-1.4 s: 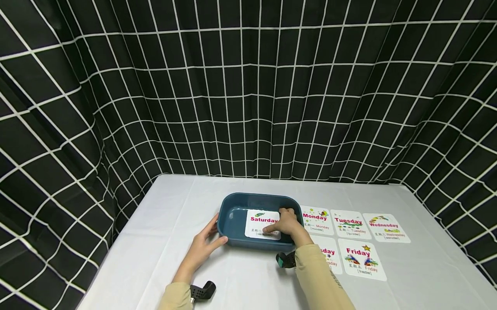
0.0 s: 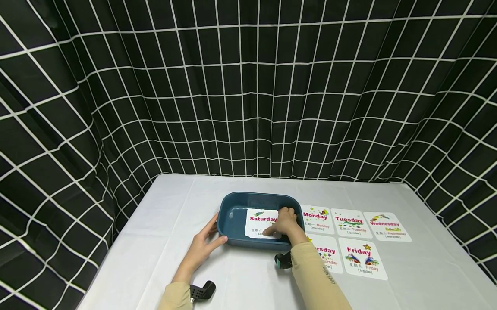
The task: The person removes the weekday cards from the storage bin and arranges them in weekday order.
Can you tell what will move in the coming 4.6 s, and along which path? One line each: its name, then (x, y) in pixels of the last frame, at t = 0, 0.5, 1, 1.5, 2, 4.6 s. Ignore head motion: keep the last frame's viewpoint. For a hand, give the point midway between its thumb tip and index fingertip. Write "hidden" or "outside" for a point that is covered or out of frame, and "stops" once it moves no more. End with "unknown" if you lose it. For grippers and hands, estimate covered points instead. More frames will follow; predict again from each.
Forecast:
white Saturday flashcard: (262, 224) (263, 222) (263, 218) (262, 214) (274, 199) (404, 263)
right hand: (277, 224) (280, 223) (280, 216) (279, 209) (294, 195) (427, 265)

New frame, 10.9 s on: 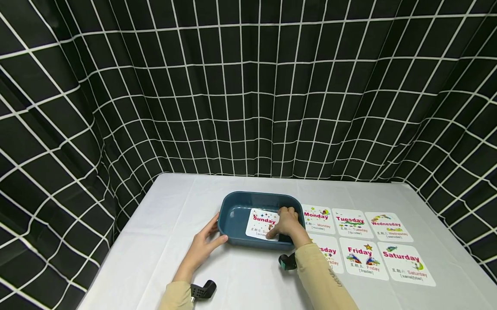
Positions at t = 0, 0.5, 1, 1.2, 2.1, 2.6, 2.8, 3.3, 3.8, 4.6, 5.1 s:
white Sunday flashcard: (263, 225) (262, 225) (262, 224) (261, 224) (262, 215) (272, 211) (277, 212) (300, 222) (319, 237) (331, 289) hidden
right hand: (278, 225) (278, 224) (278, 220) (278, 219) (280, 207) (291, 204) (298, 205) (322, 215) (342, 232) (349, 277) unknown

